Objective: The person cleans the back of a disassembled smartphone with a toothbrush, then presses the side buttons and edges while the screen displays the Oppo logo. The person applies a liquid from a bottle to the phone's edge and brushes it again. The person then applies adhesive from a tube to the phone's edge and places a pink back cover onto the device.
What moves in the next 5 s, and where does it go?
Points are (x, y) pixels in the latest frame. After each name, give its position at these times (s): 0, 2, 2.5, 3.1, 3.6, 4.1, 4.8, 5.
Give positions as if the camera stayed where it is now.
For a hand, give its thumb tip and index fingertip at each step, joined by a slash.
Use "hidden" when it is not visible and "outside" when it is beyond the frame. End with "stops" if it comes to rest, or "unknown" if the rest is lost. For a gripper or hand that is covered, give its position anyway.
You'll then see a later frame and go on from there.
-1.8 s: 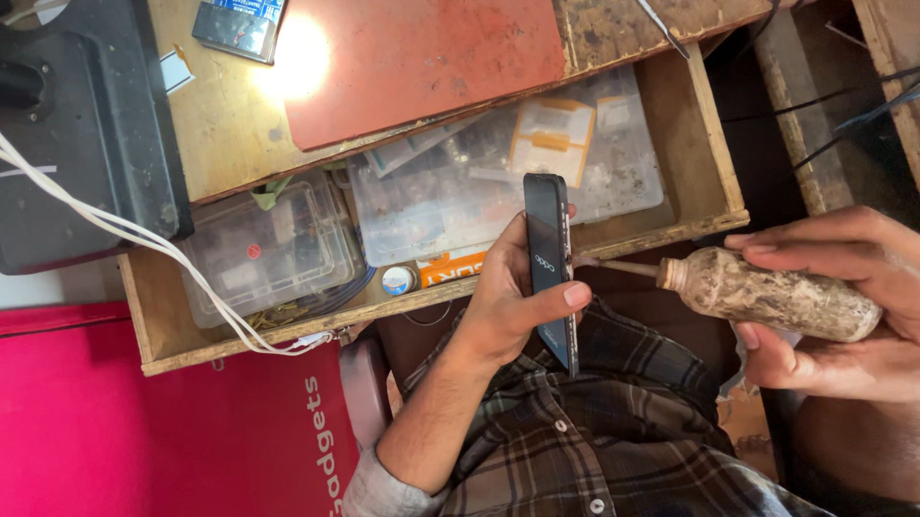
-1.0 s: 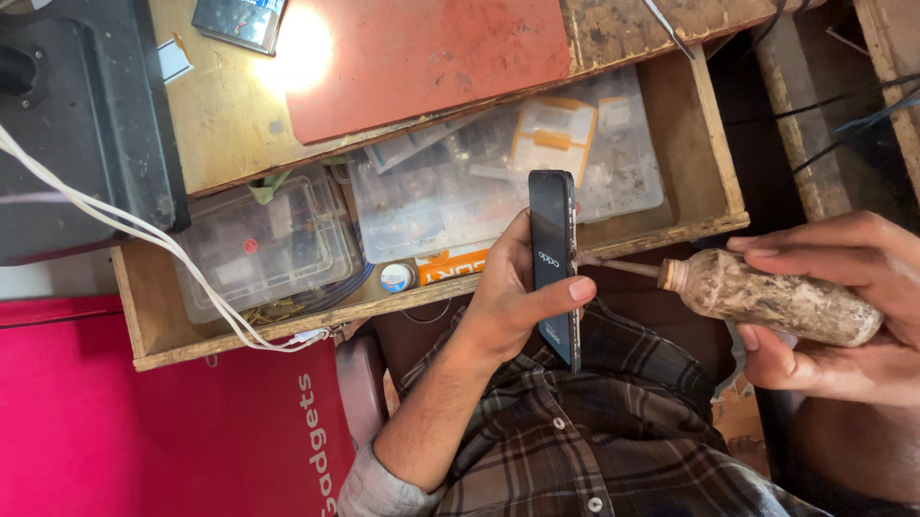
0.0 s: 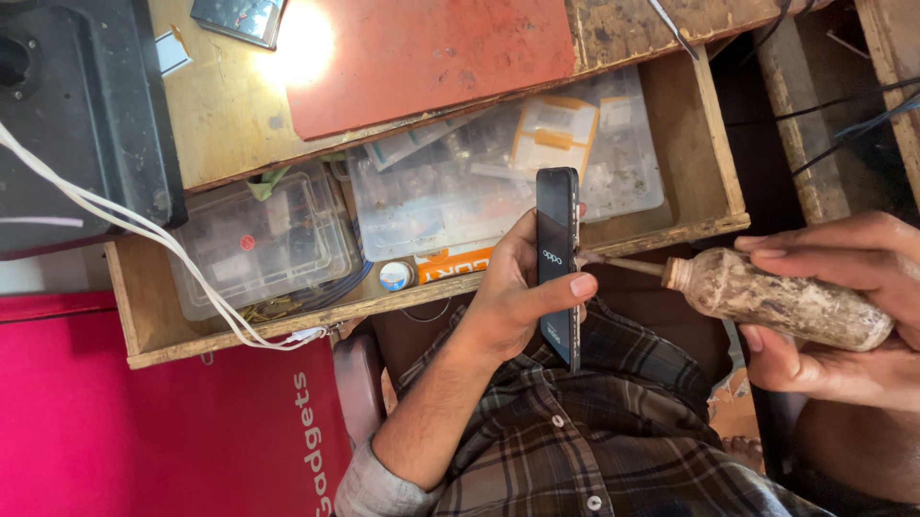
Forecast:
black Oppo smartphone: (558, 267) (497, 251) (493, 248) (510, 253) (530, 271) (532, 271) (516, 251) (533, 242)
teal toothbrush: hidden outside outside (621, 131) (638, 205) (642, 191) (609, 258) (658, 236)
left hand: (586, 283)/(581, 211) (521, 252)/(510, 194) (515, 248)/(505, 190) (527, 249)/(538, 186) (539, 279)/(561, 213) (547, 273)/(563, 213) (523, 299)/(494, 219) (495, 327)/(450, 178)

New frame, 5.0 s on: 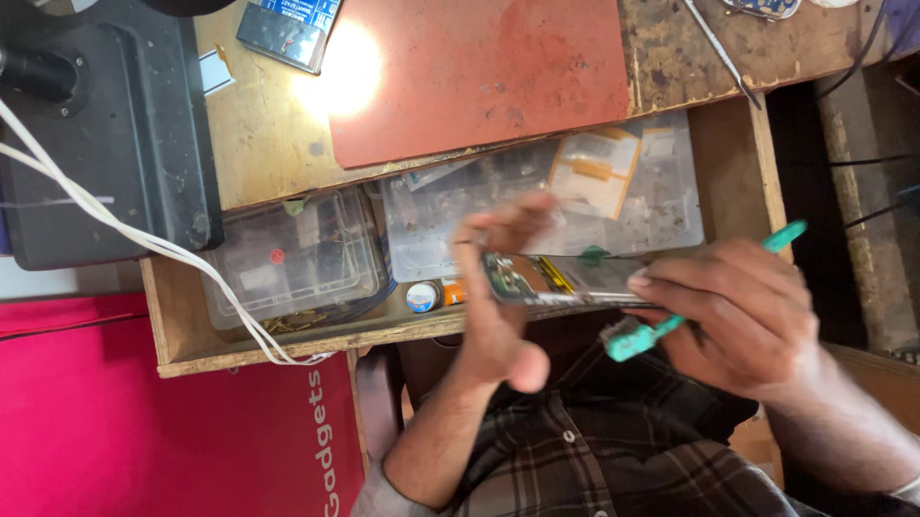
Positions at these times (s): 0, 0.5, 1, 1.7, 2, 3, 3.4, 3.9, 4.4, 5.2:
black Oppo smartphone: (568, 280) (623, 316) (631, 314) (592, 265) (585, 264) (500, 279) (469, 303) (470, 295) (518, 288) (582, 294)
teal toothbrush: (704, 292) (746, 305) (763, 305) (701, 354) (687, 350) outside stops
wooden drawer with purple front: (463, 247) (463, 247) (463, 247) (463, 247) (463, 247) (463, 247) (452, 242) (471, 171) (460, 171) (460, 171)
left hand: (531, 378)/(489, 216) (619, 364)/(612, 348) (608, 368)/(609, 355) (587, 325)/(572, 332) (581, 323)/(570, 325) (469, 299)/(441, 297) (440, 323)/(406, 316) (444, 314)/(412, 305) (496, 300)/(479, 286) (577, 293)/(538, 218)
right hand: (657, 295)/(647, 278) (703, 306)/(675, 307) (709, 322)/(708, 263) (666, 326)/(694, 329) (660, 319)/(683, 319) unknown

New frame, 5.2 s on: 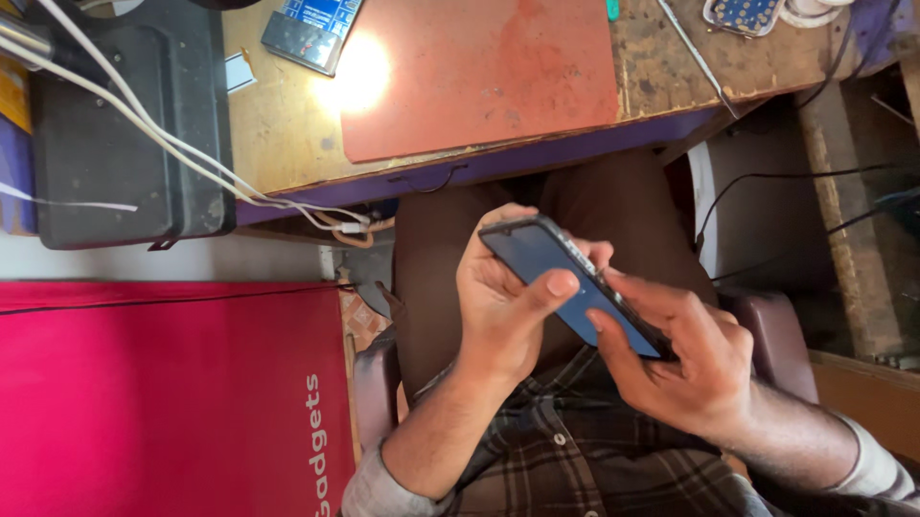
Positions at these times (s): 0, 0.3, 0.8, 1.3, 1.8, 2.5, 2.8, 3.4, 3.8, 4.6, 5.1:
black Oppo smartphone: (572, 287) (575, 327) (584, 344) (580, 345) stops
left hand: (566, 282)/(533, 215) (568, 309)/(543, 259) (594, 352)/(559, 288) (593, 354)/(554, 300) (593, 361)/(557, 295) (591, 363)/(557, 301) (593, 358)/(559, 295) (577, 344)/(556, 289) (590, 363)/(558, 299) (600, 365)/(562, 303) (601, 365)/(562, 303)
right hand: (596, 320)/(619, 276) (648, 353)/(635, 321) (635, 373)/(638, 366) (631, 373)/(642, 365) (630, 383)/(648, 373) (630, 387)/(648, 383) (632, 386)/(653, 379) (655, 351)/(644, 363) (629, 392)/(637, 391) (632, 388)/(648, 388) (636, 382)/(649, 387)

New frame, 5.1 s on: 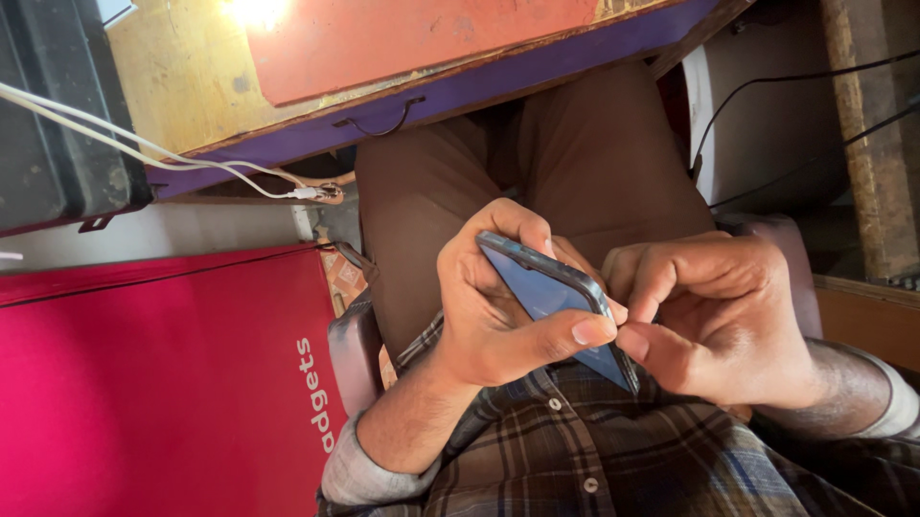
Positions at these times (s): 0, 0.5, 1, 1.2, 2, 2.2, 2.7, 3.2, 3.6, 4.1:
black Oppo smartphone: (561, 309) (565, 315) (562, 316) (562, 316) (546, 308) (545, 306) (517, 240) (543, 244) (560, 286) (584, 316)
left hand: (589, 326)/(542, 256) (568, 312)/(536, 251) (567, 329)/(534, 253) (564, 331)/(535, 249) (560, 346)/(528, 266) (561, 342)/(528, 260) (539, 200)/(501, 167) (529, 200)/(508, 166) (536, 263)/(520, 198) (589, 320)/(550, 249)
right hand: (629, 337)/(644, 341) (673, 320)/(636, 343) (613, 368)/(633, 353) (613, 374)/(631, 356) (614, 383)/(615, 370) (609, 380)/(610, 361) (633, 216)/(601, 217) (584, 293)/(587, 256) (607, 331)/(614, 294) (641, 373)/(654, 336)

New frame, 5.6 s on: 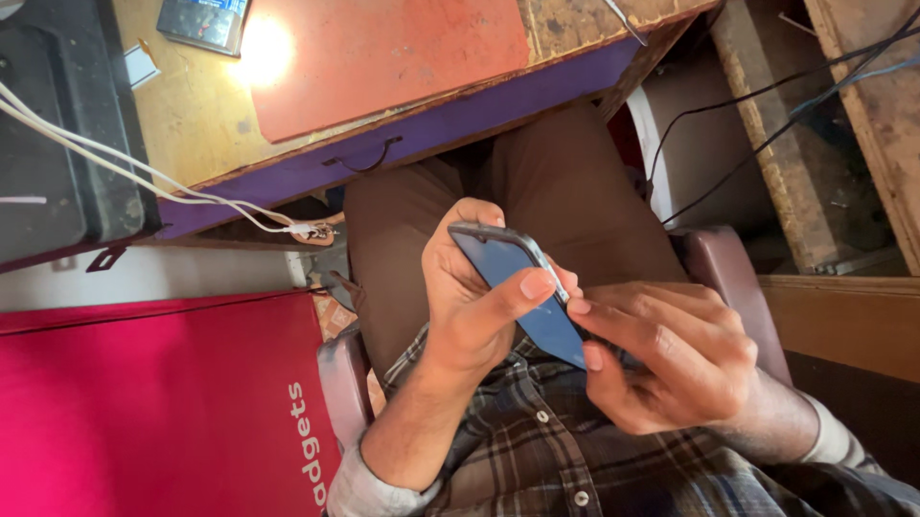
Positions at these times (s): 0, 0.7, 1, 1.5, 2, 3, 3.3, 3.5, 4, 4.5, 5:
black Oppo smartphone: (528, 294) (539, 316) (541, 318) (538, 319) (540, 311) (530, 294) (532, 294) (536, 296) (532, 300) stops
left hand: (538, 277)/(501, 225) (551, 307)/(523, 245) (556, 314)/(525, 250) (559, 318)/(523, 256) (559, 308)/(522, 249) (544, 268)/(513, 222) (548, 271)/(516, 219) (550, 275)/(519, 222) (545, 285)/(513, 230) (544, 293)/(511, 235) (527, 293)/(488, 239)
right hand: (594, 325)/(587, 299) (599, 346)/(601, 335) (603, 350)/(607, 340) (602, 351)/(607, 339) (607, 335)/(608, 324) (594, 308)/(593, 296) (596, 304)/(597, 296) (598, 305)/(599, 299) (595, 323)/(590, 310) (595, 333)/(589, 317) (556, 348)/(592, 285)

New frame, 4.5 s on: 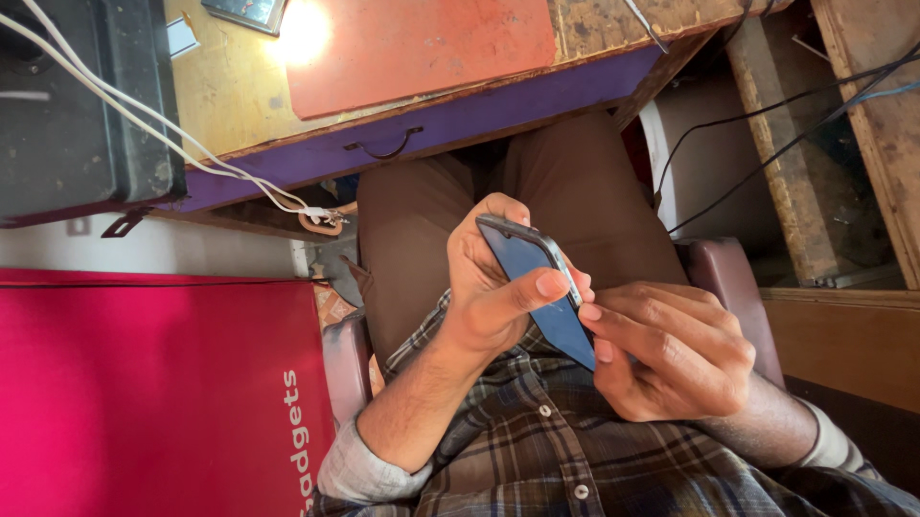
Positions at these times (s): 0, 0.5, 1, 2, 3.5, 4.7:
black Oppo smartphone: (542, 290) (538, 288) (519, 288) (516, 290) (544, 281) (553, 294)
left hand: (555, 280)/(525, 225) (539, 277)/(503, 225) (538, 307)/(494, 251) (531, 326)/(491, 267) (577, 259)/(538, 224) (581, 295)/(543, 246)
right hand: (602, 321)/(597, 305) (562, 335)/(602, 275) (556, 317)/(568, 289) (566, 315)/(562, 287) (614, 280)/(604, 277) (611, 308)/(614, 309)

